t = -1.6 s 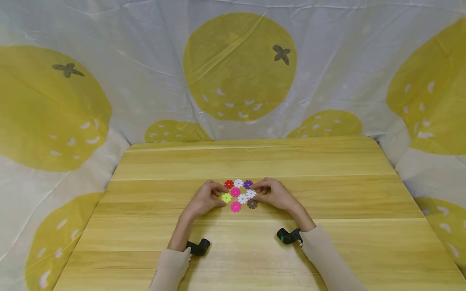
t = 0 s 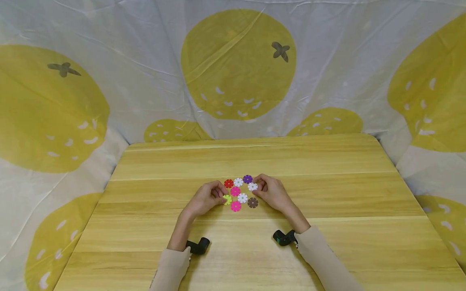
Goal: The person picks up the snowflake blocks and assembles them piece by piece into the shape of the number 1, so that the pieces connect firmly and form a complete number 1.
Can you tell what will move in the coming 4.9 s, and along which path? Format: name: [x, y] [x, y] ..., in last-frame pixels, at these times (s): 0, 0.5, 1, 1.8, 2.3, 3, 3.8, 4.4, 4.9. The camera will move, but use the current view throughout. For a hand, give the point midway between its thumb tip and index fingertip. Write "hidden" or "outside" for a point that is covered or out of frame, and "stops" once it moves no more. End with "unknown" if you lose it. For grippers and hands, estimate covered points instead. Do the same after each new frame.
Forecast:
yellow snowflake block: [227, 199] [227, 196] [230, 191] [233, 188] [233, 187] [235, 188] [236, 188] [229, 188] [223, 187]
white snowflake block: [253, 187] [253, 191] [256, 186] [243, 186] [242, 187] [242, 188] [241, 188] [237, 189] [231, 187]
left hand: [221, 199] [220, 196] [224, 190] [228, 189] stops
right hand: [249, 188] [248, 192] [250, 187] [239, 187] [239, 188] [238, 187] [237, 187] [235, 187] [240, 185]

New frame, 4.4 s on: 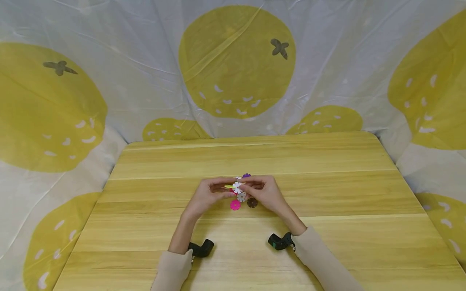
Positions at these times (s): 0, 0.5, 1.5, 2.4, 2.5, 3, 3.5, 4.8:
yellow snowflake block: [229, 187] [223, 185] [216, 186] [219, 185] [219, 185] [221, 184] stops
white snowflake block: [237, 188] [230, 186] [225, 186] [227, 185] [228, 185] [230, 184] stops
white snowflake block: [242, 197] [242, 197] [242, 197] [243, 189] [242, 187] [240, 184] stops
right hand: [234, 186] [239, 184] [236, 198] [240, 189] [240, 187] [236, 183] stops

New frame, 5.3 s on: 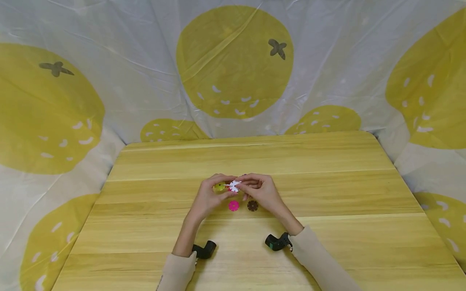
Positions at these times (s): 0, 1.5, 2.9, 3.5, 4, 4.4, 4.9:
yellow snowflake block: [220, 187] [206, 187] [208, 189] [210, 189] stops
white snowflake block: [227, 186] [213, 186] [215, 188] [217, 188] stops
white snowflake block: [234, 186] [221, 185] [223, 188] [225, 188] stops
left hand: [232, 187] [219, 186] [221, 189] [222, 190] stops

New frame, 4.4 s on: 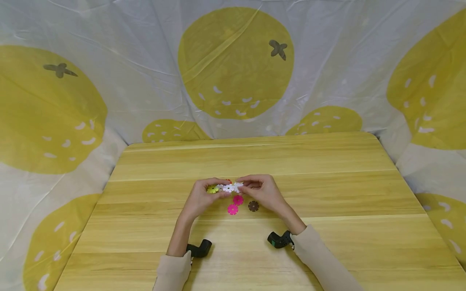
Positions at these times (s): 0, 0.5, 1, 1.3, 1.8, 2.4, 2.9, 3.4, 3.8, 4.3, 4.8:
white snowflake block: [221, 188] [221, 188] [221, 189] [221, 190] [221, 189] [221, 188] [222, 188] [220, 190] [218, 191] [213, 191] [208, 190]
white snowflake block: [228, 188] [229, 189] [229, 189] [229, 190] [229, 189] [229, 188] [230, 188] [226, 189] [224, 189] [218, 189] [213, 189]
white snowflake block: [237, 187] [237, 188] [237, 189] [237, 189] [236, 188] [237, 188] [237, 187] [233, 189] [232, 188] [226, 188] [221, 189]
right hand: [233, 186] [234, 187] [233, 187] [233, 188] [233, 187] [233, 186] [234, 185] [230, 187] [231, 188] [233, 188] [234, 197]

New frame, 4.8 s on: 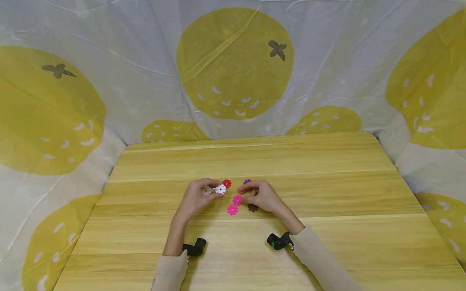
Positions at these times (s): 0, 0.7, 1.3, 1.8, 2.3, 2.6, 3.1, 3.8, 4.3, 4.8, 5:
pink snowflake block: [237, 200] [238, 200] [239, 199] [241, 193] [236, 189] [235, 190] stops

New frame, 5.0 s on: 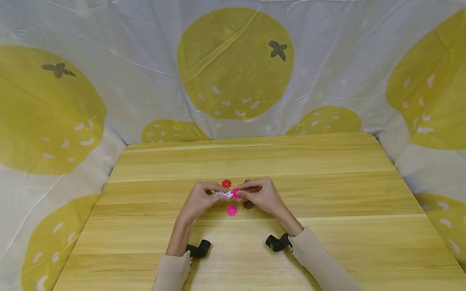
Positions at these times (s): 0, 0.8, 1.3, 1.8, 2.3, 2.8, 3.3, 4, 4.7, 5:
white snowflake block: [220, 192] [219, 194] [218, 194] [215, 191] [206, 192] [202, 192] [203, 192] [208, 192] stops
white snowflake block: [228, 194] [227, 195] [226, 195] [222, 189] [212, 189] [208, 189] [210, 189] [214, 190] stops
pink snowflake block: [235, 193] [234, 194] [234, 194] [229, 187] [219, 189] [216, 188] [217, 188] [222, 189] stops
red snowflake block: [226, 184] [226, 184] [226, 184] [226, 184] [226, 184] [226, 184] [229, 188] [236, 187] stops
left hand: [225, 196] [224, 197] [224, 197] [225, 190] [215, 190] [212, 191] [213, 190] [220, 192] stops
right hand: [232, 192] [230, 193] [230, 191] [226, 185] [224, 182] [220, 186] [223, 190] [232, 187] stops

